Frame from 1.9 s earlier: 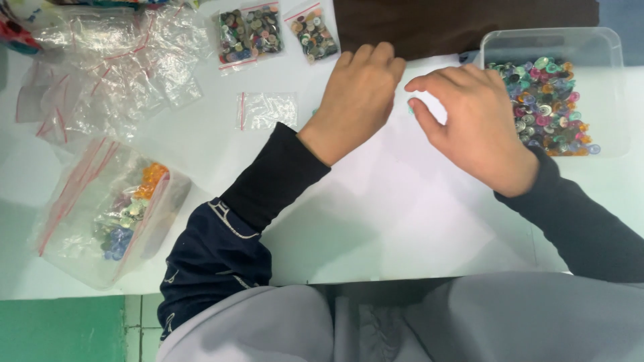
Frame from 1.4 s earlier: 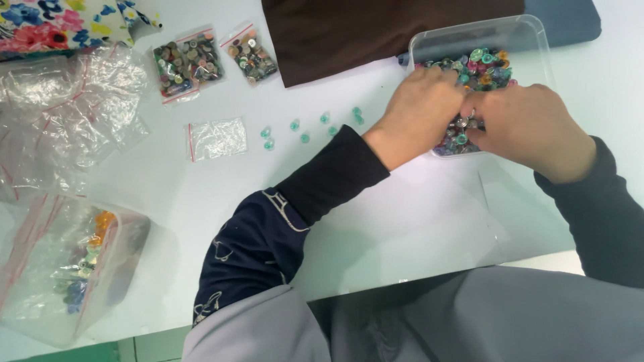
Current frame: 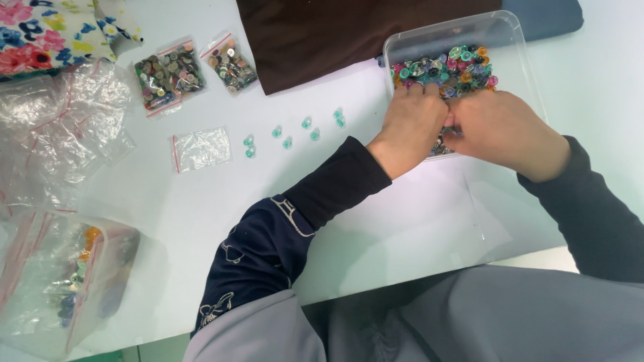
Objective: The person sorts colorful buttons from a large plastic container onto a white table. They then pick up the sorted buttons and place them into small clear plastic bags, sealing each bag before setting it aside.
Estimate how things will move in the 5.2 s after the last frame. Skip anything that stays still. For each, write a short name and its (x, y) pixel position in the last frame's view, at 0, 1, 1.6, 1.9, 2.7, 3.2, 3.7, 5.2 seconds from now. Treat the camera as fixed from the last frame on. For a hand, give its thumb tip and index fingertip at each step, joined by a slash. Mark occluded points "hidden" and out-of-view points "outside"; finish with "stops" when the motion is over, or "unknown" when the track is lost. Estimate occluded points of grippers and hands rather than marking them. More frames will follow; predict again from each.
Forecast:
small clear zip bag with red seal: (201, 150) (201, 150) (201, 150) (201, 150) (216, 113) (177, 104) (163, 75) (184, 134)
translucent teal button: hidden (237, 111) hidden hidden (126, 167) stops
translucent teal button: hidden (314, 83) (200, 131) (203, 135) (210, 142) (175, 149) stops
left hand: (422, 128)/(431, 121) (283, 99)/(286, 98) (218, 143)/(215, 133) (228, 149)/(224, 143) (190, 125)/(197, 119) (178, 91)/(174, 99) (173, 91)/(173, 77) (162, 90)/(226, 103)
right hand: (451, 136)/(471, 137) (327, 86)/(327, 80) (230, 127)/(225, 121) (234, 132)/(232, 126) (236, 137)/(233, 138) (200, 103)/(217, 93) (205, 102)/(217, 120) (205, 107)/(207, 103)

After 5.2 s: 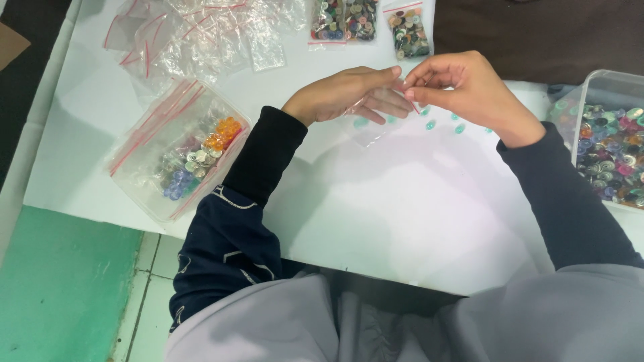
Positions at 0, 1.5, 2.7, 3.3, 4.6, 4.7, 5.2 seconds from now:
small clear zip bag with red seal: (380, 113) (375, 113) (364, 88) (356, 67) (365, 82) (366, 83) (370, 102)
translucent teal button: (357, 124) (357, 124) (357, 124) hidden (362, 110) (362, 112) (357, 128)
translucent teal button: (364, 121) (364, 121) (364, 121) hidden (368, 106) (367, 107) (361, 124)
pair of translucent teal buttons: (392, 118) (392, 118) (392, 118) hidden (390, 115) (389, 117) (415, 64)
left hand: (402, 69)/(419, 99) (394, 96)/(390, 92) (388, 51)/(406, 88) (358, 22)/(384, 50) (360, 41)/(394, 57) (362, 45)/(396, 60) (377, 64)/(401, 89)
right hand: (404, 95)/(405, 93) (399, 103)/(399, 87) (388, 108)/(373, 83) (364, 125)/(352, 126) (394, 120)/(380, 112) (393, 119)/(382, 118) (412, 71)/(408, 57)

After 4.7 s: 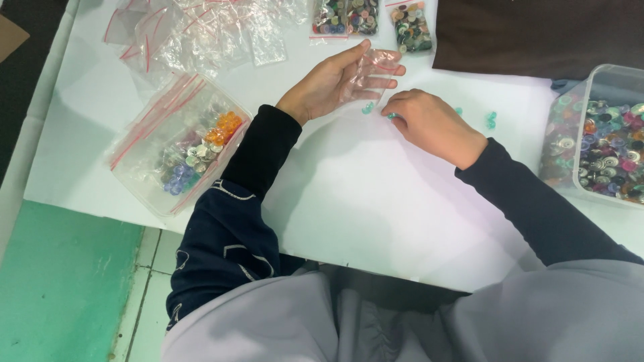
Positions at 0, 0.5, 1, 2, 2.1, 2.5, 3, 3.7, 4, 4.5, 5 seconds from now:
small clear zip bag with red seal: (369, 80) (373, 100) (377, 102) (399, 108) (399, 107) (398, 109) (410, 116) (408, 115) (408, 116) (433, 91) (447, 97)
translucent teal button: (365, 111) (359, 126) hidden hidden hidden hidden hidden hidden hidden hidden hidden
translucent teal button: (370, 106) (364, 122) hidden hidden hidden hidden hidden hidden hidden hidden hidden
pair of translucent teal buttons: (391, 116) (419, 61) hidden hidden hidden hidden hidden hidden hidden hidden hidden
pair of translucent teal buttons: (491, 120) hidden hidden hidden hidden hidden hidden (457, 88) (420, 114) hidden hidden
left hand: (365, 42)/(400, 58) (381, 62)/(405, 87) (388, 66)/(411, 91) (417, 72)/(434, 102) (414, 70)/(431, 100) (417, 74)/(431, 101) (430, 82)/(441, 111) (428, 84)/(442, 111) (427, 84)/(436, 111) (433, 46)/(463, 61) (432, 28)/(465, 57)
right hand: (396, 117)/(384, 116) (416, 69)/(413, 54) (426, 94)/(425, 81) (449, 78)/(444, 72) (455, 102)/(452, 86) (453, 131)/(445, 126) (446, 98)/(443, 90) (458, 94)/(454, 87) (434, 102)/(424, 90) (441, 106)/(447, 79) (436, 119)/(441, 120)

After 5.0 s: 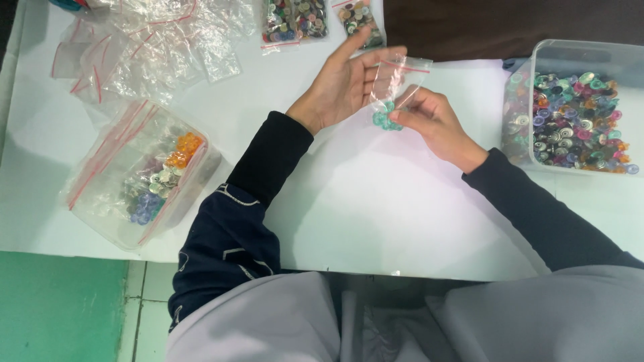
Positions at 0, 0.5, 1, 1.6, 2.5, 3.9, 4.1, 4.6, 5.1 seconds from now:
small clear zip bag with red seal: (397, 93) (392, 122) (394, 113) (399, 113) (401, 109) (392, 105) (392, 105) (402, 99) (397, 90)
left hand: (367, 29)/(409, 52) (393, 143)/(393, 134) (389, 132)/(384, 126) (387, 148)/(381, 140) (386, 148)/(378, 139) (380, 136)/(376, 133) (382, 140)/(378, 130) (390, 141)/(386, 132) (394, 130)/(388, 123)
right hand: (392, 115)/(397, 114) (390, 138)/(392, 128) (392, 133)/(391, 127) (394, 133)/(394, 125) (394, 135)/(387, 131) (395, 129)/(391, 126) (394, 128)/(391, 125) (397, 123)/(396, 117) (413, 104)/(398, 101)

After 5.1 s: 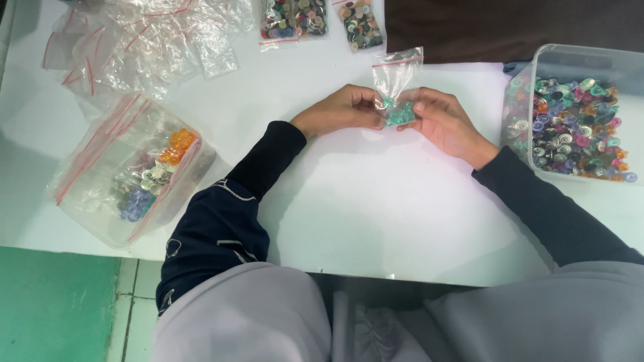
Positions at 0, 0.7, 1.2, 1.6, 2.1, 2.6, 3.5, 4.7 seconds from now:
small clear zip bag with red seal: (399, 89) (386, 98) (395, 97) (399, 97) (398, 99) (402, 99) (412, 95) (406, 98)
left hand: (394, 129)/(389, 122) (382, 104)/(383, 103) (390, 116)/(389, 115) (393, 115)/(394, 112) (398, 132)/(394, 117) (393, 130)/(386, 122) (393, 116)/(393, 111) (388, 128)/(385, 120)
right hand: (414, 104)/(399, 101) (403, 113)/(394, 107) (409, 107)/(406, 107) (412, 110)/(410, 109) (404, 114)/(399, 108) (400, 118)/(396, 117) (407, 112)/(404, 109) (397, 122)/(396, 116)

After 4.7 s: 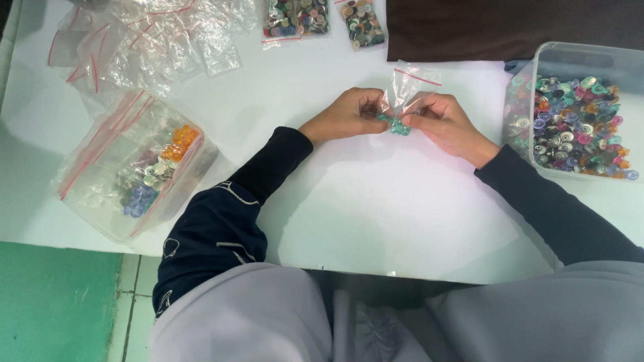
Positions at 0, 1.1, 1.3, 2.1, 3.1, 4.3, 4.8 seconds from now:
small clear zip bag with red seal: (408, 99) (391, 132) (389, 129) (387, 129) (390, 137) (393, 134) (394, 132)
left hand: (389, 128)/(387, 120) (387, 105)/(384, 106) (387, 99)/(379, 104) (391, 102)/(385, 106) (389, 108)/(378, 119) (387, 103)/(373, 117) (387, 101)/(379, 117)
right hand: (399, 122)/(398, 116) (409, 108)/(411, 116) (407, 105)/(413, 115) (406, 104)/(413, 117) (398, 110)/(403, 121) (400, 105)/(405, 122) (406, 102)/(411, 121)

